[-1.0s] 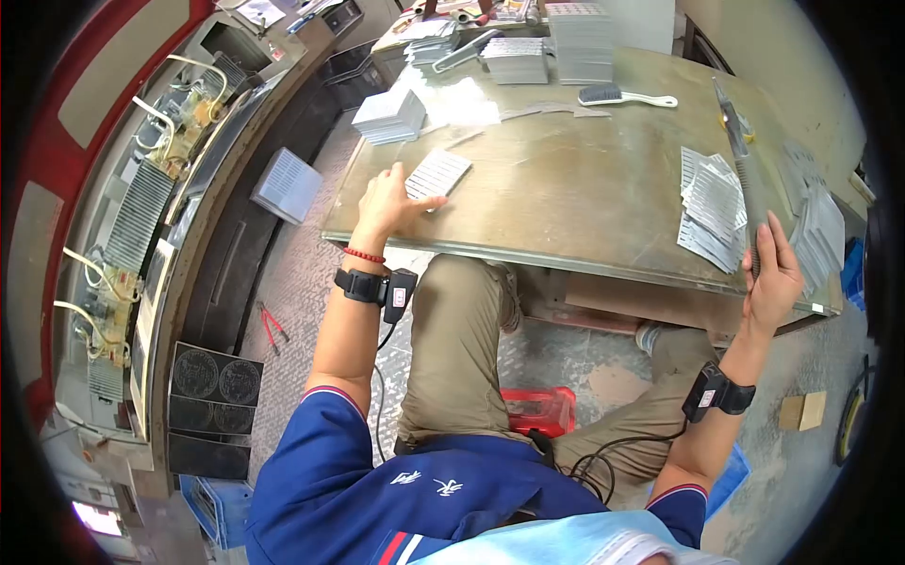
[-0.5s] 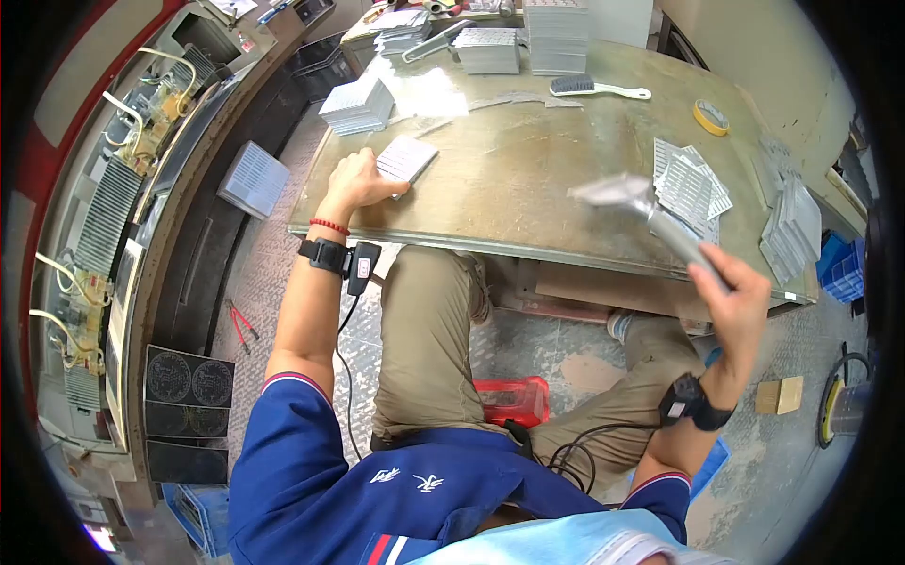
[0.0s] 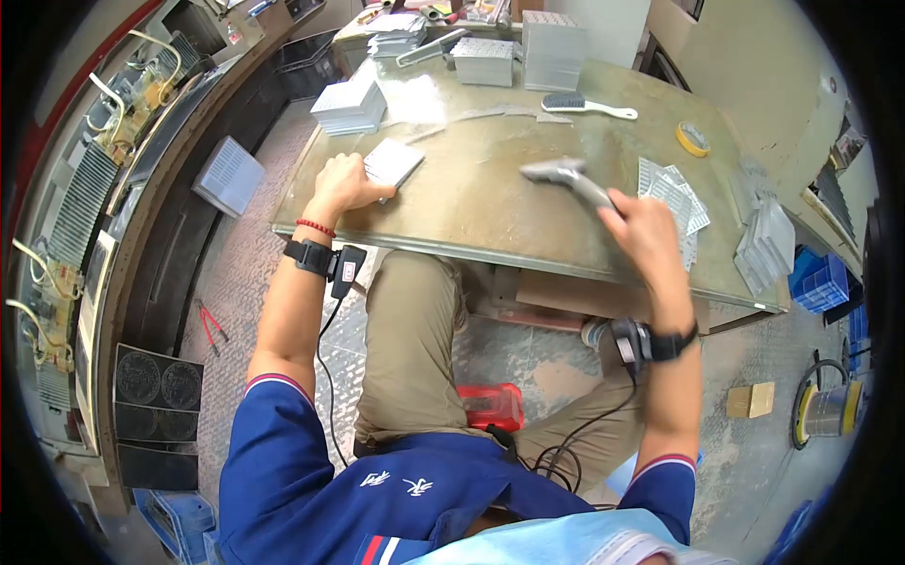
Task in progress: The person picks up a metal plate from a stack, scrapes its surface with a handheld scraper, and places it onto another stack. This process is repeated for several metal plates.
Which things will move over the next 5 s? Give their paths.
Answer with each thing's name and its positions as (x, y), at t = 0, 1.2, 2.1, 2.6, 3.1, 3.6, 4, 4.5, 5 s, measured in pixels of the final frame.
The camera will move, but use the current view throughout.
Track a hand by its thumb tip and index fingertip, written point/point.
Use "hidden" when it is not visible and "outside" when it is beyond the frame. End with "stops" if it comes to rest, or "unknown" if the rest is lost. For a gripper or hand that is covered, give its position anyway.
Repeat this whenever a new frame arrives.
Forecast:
metal scraper with grey handle: (583, 186) (597, 171) (620, 249) (610, 278) (601, 270) (589, 244) (565, 181) (612, 277) (611, 275)
white metal plate with black stripes: (392, 162) (489, 186) (527, 214) stops
left hand: (388, 191)/(356, 174) (483, 224)/(454, 180) (513, 231)/(506, 191) (510, 226)/(507, 191) unknown
right hand: (604, 210)/(614, 209) (630, 207)/(633, 201) (655, 293)/(664, 274) (641, 328)/(651, 299) (633, 320)/(640, 294) (616, 287)/(624, 264) (595, 216)/(601, 198) (648, 322)/(655, 295) (647, 321)/(655, 295)

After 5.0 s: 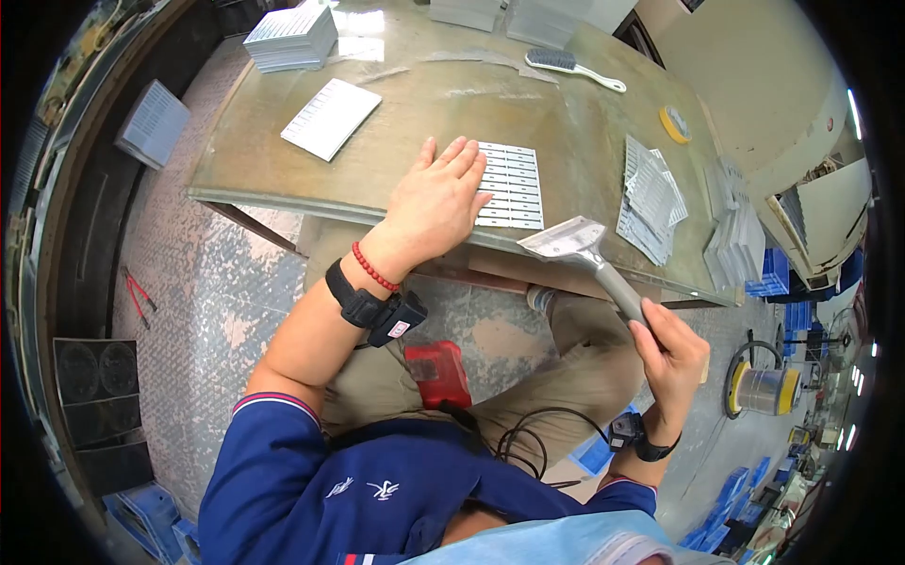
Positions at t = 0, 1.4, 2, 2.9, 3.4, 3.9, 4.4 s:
metal scraper with grey handle: (602, 271) (600, 166) (607, 216) (579, 208) (567, 193) stops
left hand: (483, 193)/(479, 156) (541, 212)/(517, 166) (530, 263)/(528, 214) (518, 248)/(527, 208) stops
right hand: (636, 326)/(649, 301) (626, 214)/(631, 199) (635, 263)/(645, 245) (614, 253)/(624, 233) (601, 235)/(608, 215) (591, 230)/(599, 212) (592, 228)/(600, 211)

